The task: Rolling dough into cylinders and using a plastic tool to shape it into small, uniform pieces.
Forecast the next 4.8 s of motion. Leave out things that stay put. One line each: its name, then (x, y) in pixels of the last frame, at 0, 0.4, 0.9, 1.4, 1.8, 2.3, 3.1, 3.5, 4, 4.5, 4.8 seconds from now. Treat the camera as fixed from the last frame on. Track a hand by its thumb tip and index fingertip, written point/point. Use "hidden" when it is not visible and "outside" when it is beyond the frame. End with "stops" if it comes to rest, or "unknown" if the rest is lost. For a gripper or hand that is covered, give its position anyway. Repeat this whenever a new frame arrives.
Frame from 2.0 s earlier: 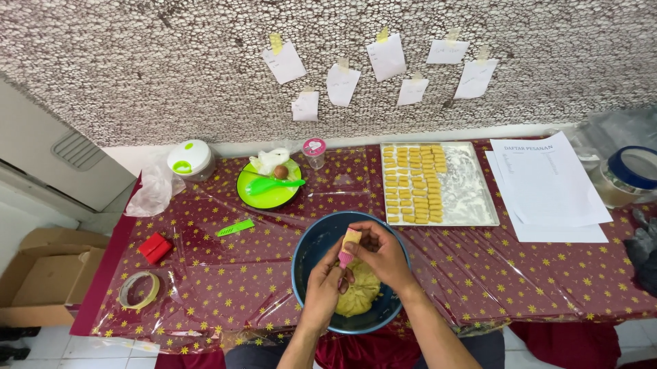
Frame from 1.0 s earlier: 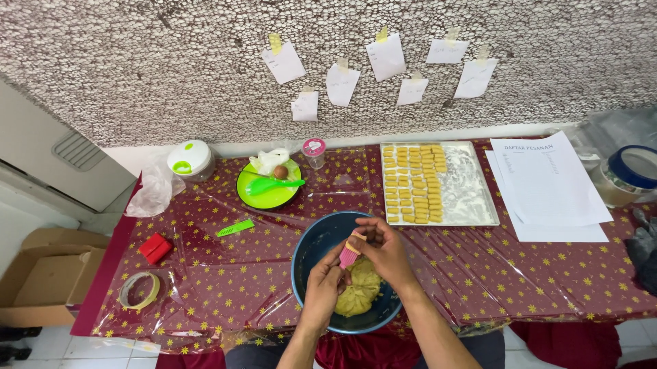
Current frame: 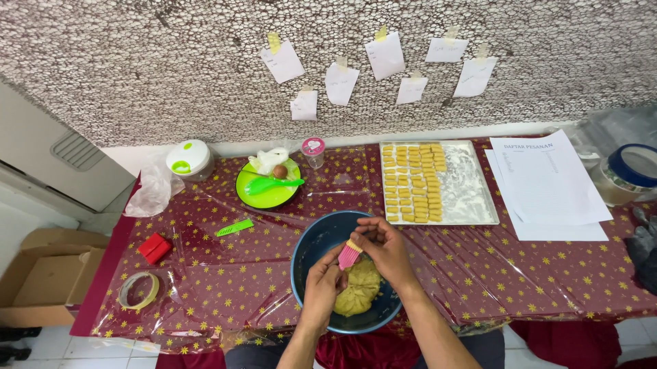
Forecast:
small yellow dough piece: (354, 245) (355, 243) (357, 242) (358, 240) (357, 240) (360, 240) (377, 214) (415, 187) (443, 168) stops
right hand: (354, 237)/(356, 224) (356, 236)/(358, 223) (356, 235)/(358, 224) (363, 230)/(360, 223) (359, 234)/(359, 223) (362, 231)/(359, 229) (385, 214)/(375, 209) (457, 164)/(458, 160) (448, 172)/(443, 165) stops

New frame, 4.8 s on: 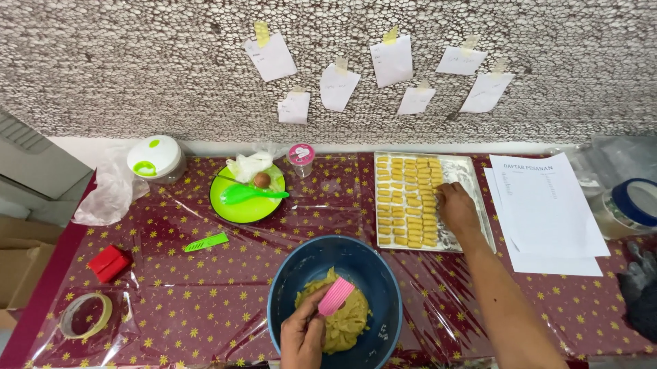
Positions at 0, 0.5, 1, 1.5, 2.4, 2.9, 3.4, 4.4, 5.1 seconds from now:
pink ridged plastic paddle: (336, 297) (320, 290) (316, 291) (313, 287) (304, 279) (291, 281) (306, 278) stops
small yellow dough piece: hidden hidden hidden hidden (337, 256) (329, 259) (322, 280) (333, 278) (329, 281)
left hand: (321, 314)/(333, 284) (310, 314)/(314, 283) (303, 313)/(311, 284) (302, 308)/(310, 280) (297, 303)/(300, 275) (306, 295)/(300, 273) (319, 291)/(321, 285) (321, 295)/(321, 295) (317, 291)/(317, 293)
right hand: (442, 196)/(438, 190) (385, 236)/(378, 225) (337, 301)/(333, 297) (333, 276)/(331, 275) (345, 255)/(332, 252) (329, 263)/(325, 252) (325, 286)/(315, 274) (325, 285)/(317, 281) (320, 293)/(316, 285)

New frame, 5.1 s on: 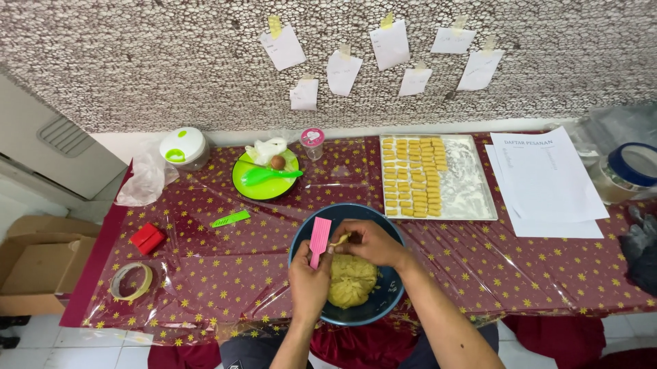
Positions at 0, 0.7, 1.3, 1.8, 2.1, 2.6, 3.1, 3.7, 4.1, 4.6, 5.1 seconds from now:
pink ridged plastic paddle: (319, 237) (323, 238) (296, 231) (304, 233) (309, 234) (312, 236) (315, 237) hidden hidden hidden (310, 243)
small yellow dough piece: (342, 240) (352, 215) (330, 260) hidden hidden hidden hidden hidden hidden hidden hidden
left hand: (331, 248)/(331, 250) (331, 248)/(341, 250) (315, 230)/(329, 218) (311, 249)/(291, 240) (331, 235)/(356, 227) (316, 246)/(349, 239) (344, 246)/(375, 237) (330, 255)/(359, 248) (283, 296)/(293, 245) (323, 251)/(361, 244) (306, 265)/(329, 228)
right hand: (333, 251)/(330, 244) (343, 220)/(340, 213) (332, 266)/(329, 252) (315, 282)/(302, 250) (305, 329)/(271, 264) (295, 305)/(272, 236) (295, 334)/(269, 259) (291, 339)/(269, 265) (305, 329)/(294, 237) (304, 313)/(287, 235) (297, 331)/(279, 252)

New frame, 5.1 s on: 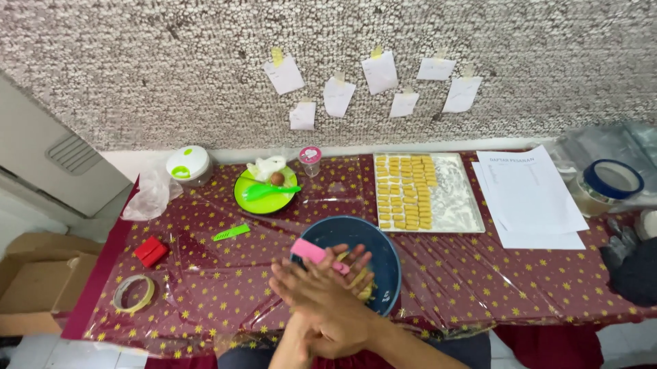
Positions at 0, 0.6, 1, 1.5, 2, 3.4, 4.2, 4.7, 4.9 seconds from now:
pink ridged plastic paddle: (311, 252) (315, 250) (301, 248) (324, 250) hidden hidden (303, 250) (313, 240) (302, 235)
left hand: (307, 273)/(328, 239) (311, 265)/(349, 244) (309, 249)/(337, 237) (325, 247)/(364, 253) (334, 251)/(367, 238) (327, 250)/(359, 242) (306, 299)/(296, 249) (316, 242)/(350, 227) (309, 238)/(345, 222)
right hand: (300, 327)/(283, 257) (296, 331)/(278, 266) (291, 332)/(275, 279) (293, 306)/(287, 258) (310, 278)/(291, 221) (294, 298)/(278, 226) (299, 330)/(267, 269) (295, 322)/(268, 265) (285, 321)/(260, 263)

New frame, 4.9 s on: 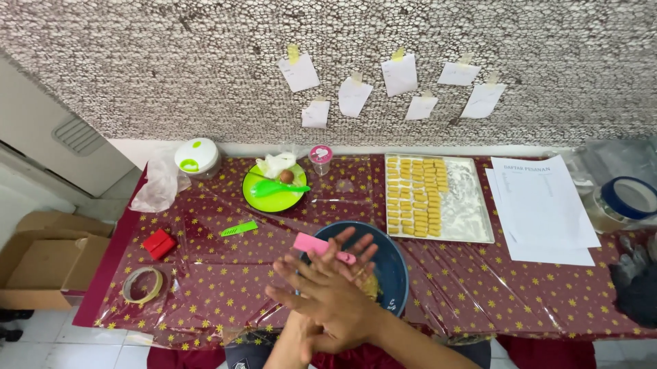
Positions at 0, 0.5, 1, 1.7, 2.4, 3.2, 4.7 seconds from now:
pink ridged plastic paddle: (313, 245) (325, 245) (333, 251) (331, 246) (352, 254) (359, 256) (363, 259)
small yellow dough piece: hidden hidden (352, 281) (364, 259) (349, 265) (354, 264) (356, 269)
left hand: (320, 248)/(357, 234) (326, 277)/(333, 230) (342, 248)/(355, 248) (334, 259)/(339, 260) (340, 266)/(350, 272) (348, 267)/(355, 274) (358, 275)/(357, 280)
right hand: (296, 338)/(272, 277) (313, 333)/(283, 264) (387, 267)/(381, 252) (362, 266)/(361, 254) (351, 269)/(344, 259) (353, 269)/(357, 244) (354, 265)/(356, 254)

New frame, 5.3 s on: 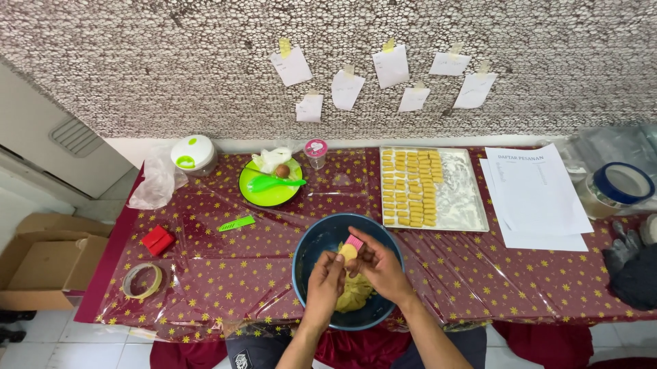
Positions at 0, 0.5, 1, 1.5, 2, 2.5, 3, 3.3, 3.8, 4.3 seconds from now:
left hand: (340, 256)/(342, 268) (338, 255)/(343, 267) (346, 259)/(351, 265) (349, 261)/(354, 267) (352, 262)/(354, 268) (348, 261)/(352, 272) (352, 263)/(352, 275) (352, 261)/(347, 278) (346, 259)/(348, 272) (351, 262)/(348, 270)
right hand: (348, 262)/(348, 230) (347, 264)/(346, 233) (353, 257)/(349, 232) (351, 257)/(350, 235) (352, 255)/(352, 239) (353, 252)/(350, 242) (356, 250)/(353, 248) (355, 251)/(352, 254) (353, 253)/(346, 242) (352, 256)/(346, 238)

